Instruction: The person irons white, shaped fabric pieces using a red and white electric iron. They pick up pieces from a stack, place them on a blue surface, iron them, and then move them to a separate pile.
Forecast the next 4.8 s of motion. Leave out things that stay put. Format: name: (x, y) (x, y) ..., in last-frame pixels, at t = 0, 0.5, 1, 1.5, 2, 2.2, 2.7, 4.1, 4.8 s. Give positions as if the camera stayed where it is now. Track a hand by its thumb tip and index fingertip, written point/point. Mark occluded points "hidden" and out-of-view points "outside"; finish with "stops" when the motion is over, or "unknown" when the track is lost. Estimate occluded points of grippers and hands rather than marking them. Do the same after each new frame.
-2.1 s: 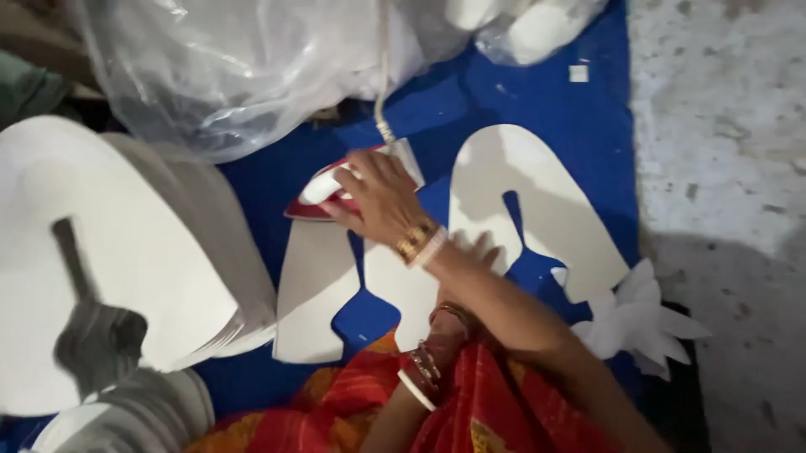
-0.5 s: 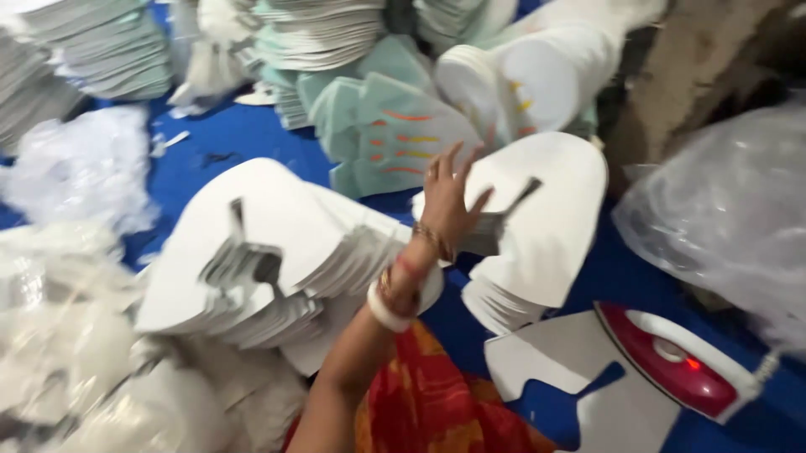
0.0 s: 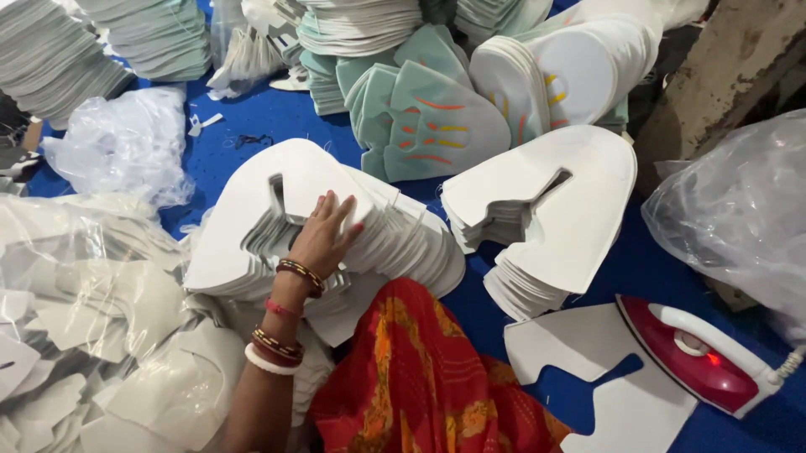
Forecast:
white U-shaped fabric piece: (287, 179) (282, 170) (284, 165) outside outside outside stops
left hand: (363, 235)/(347, 196) (377, 218)/(340, 168) (312, 192)/(314, 187) outside outside outside outside outside outside

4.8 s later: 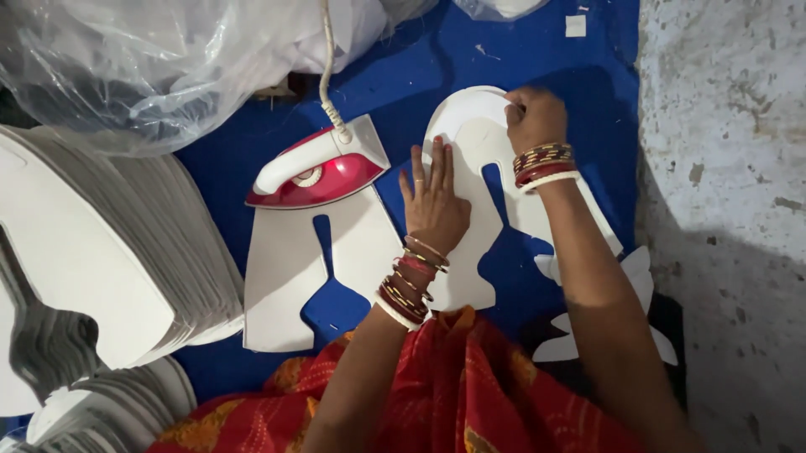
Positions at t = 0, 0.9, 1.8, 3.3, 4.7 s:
red and white electric iron: (320, 167) (320, 167) (303, 180) (337, 175) (288, 175)
small curved white strip: (471, 108) (479, 106) (448, 124) stops
left hand: (460, 203)/(446, 147) (471, 198)/(443, 151) (330, 290)/(295, 258) (333, 290)/(304, 257) (331, 290)/(304, 258)
right hand: (507, 107)/(509, 98) (447, 151)/(456, 110) (298, 161)/(291, 132) (290, 170)/(338, 149) (263, 177)/(283, 156)

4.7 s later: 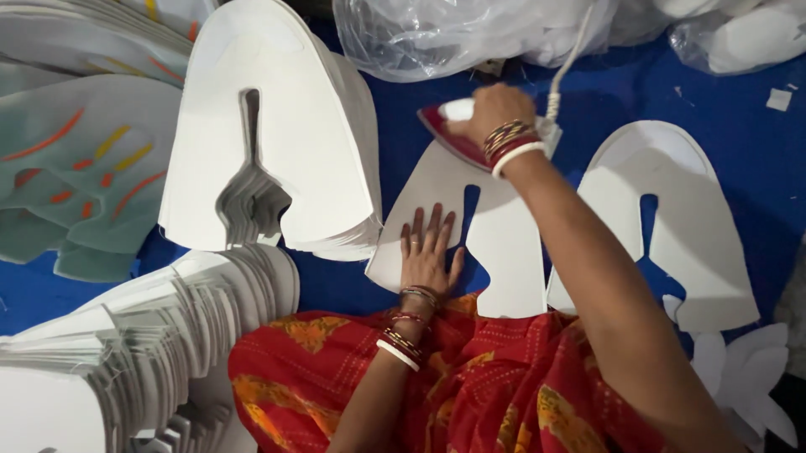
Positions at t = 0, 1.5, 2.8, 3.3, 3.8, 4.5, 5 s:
red and white electric iron: (485, 133) (653, 152) (692, 153) stops
white U-shaped fabric piece: (469, 180) (471, 181) (257, 95) stops
white U-shaped fabric piece: hidden hidden outside outside (25, 382) (526, 187) (493, 183)
left hand: (461, 250)/(451, 212) (434, 235)/(393, 205) (195, 169)/(148, 153) (119, 373)/(35, 379) outside (474, 249)/(457, 199) (462, 264)/(400, 231)
right hand: (454, 131)/(477, 119) (649, 131)/(657, 128) unknown

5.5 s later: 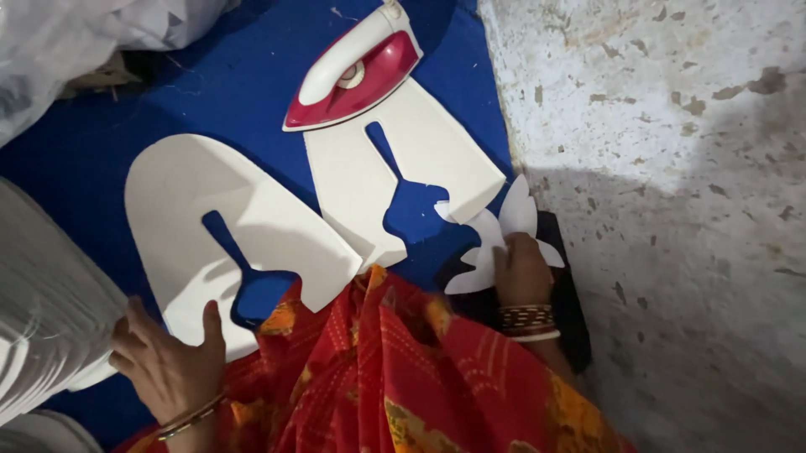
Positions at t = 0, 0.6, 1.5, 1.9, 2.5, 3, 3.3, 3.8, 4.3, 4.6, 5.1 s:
red and white electric iron: (356, 73) (356, 73) (356, 73) (356, 73) (356, 73) (356, 73) (333, 66) (343, 77) (342, 83) (366, 38) (393, 51)
small curved white strip: (516, 220) (538, 211) (226, 259) (169, 173) (158, 162) stops
left hand: (215, 307)/(128, 306) (248, 300)/(228, 284) (184, 289)/(131, 264) (122, 222)/(104, 212) (104, 211)/(89, 206) (107, 226)/(86, 217) (296, 226)/(266, 196) (377, 237)/(342, 188) stops
right hand: (494, 250)/(511, 235) (547, 219)/(555, 217) (221, 271)/(214, 256) (173, 173)/(178, 163) (156, 150)/(151, 140) (181, 137)/(167, 126) (267, 44)/(289, 26) (272, 71)/(329, 56) (269, 81)/(327, 69) (295, 23)/(350, 22) (328, 17)/(378, 24)

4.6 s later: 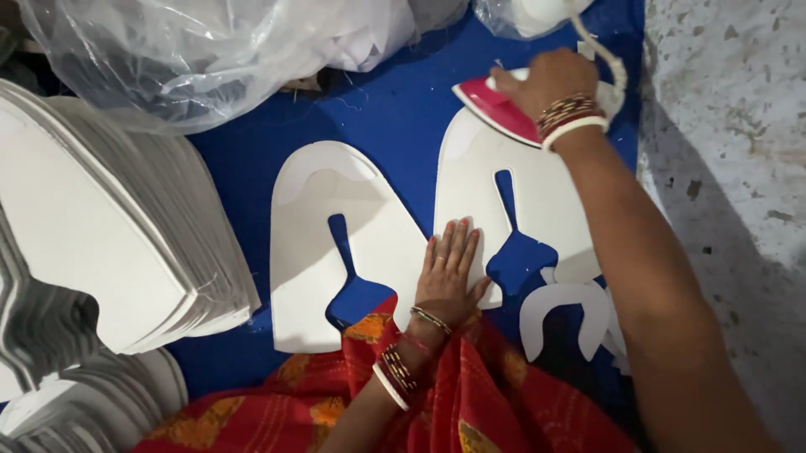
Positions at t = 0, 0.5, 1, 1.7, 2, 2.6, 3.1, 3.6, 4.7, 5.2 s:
red and white electric iron: (535, 103) (557, 120) (528, 110) (525, 105) (501, 140) (493, 125) (387, 149) (338, 160) (362, 157) (362, 157)
white U-shaped fabric piece: (501, 164) (501, 164) (501, 164) (501, 164) (501, 164) (501, 164) (501, 164) (510, 156) (59, 183) outside
left hand: (489, 281)/(474, 228) (491, 282)/(477, 229) (488, 279)/(473, 227) (486, 274)/(469, 222) (486, 272)/(469, 221) (483, 272)/(470, 223) (479, 270)/(470, 227) (479, 225)/(458, 198) outside (6, 435)/outside
right hand: (492, 81)/(538, 90) (524, 83)/(564, 99) (486, 81)/(532, 98) (477, 91)/(522, 86) (456, 136)/(499, 127) (442, 126)/(482, 112) (330, 148)/(388, 141) (273, 186)/(300, 151) (423, 315)/(419, 308) unknown

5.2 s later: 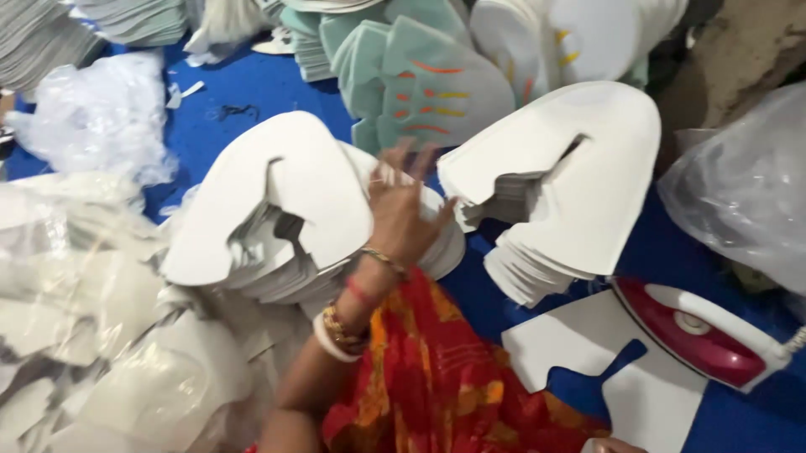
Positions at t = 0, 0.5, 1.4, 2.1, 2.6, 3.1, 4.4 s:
white U-shaped fabric piece: (283, 157) (261, 174) outside outside stops
left hand: (455, 200)/(432, 145) (314, 221)/(295, 185) outside/(715, 424) outside outside outside outside

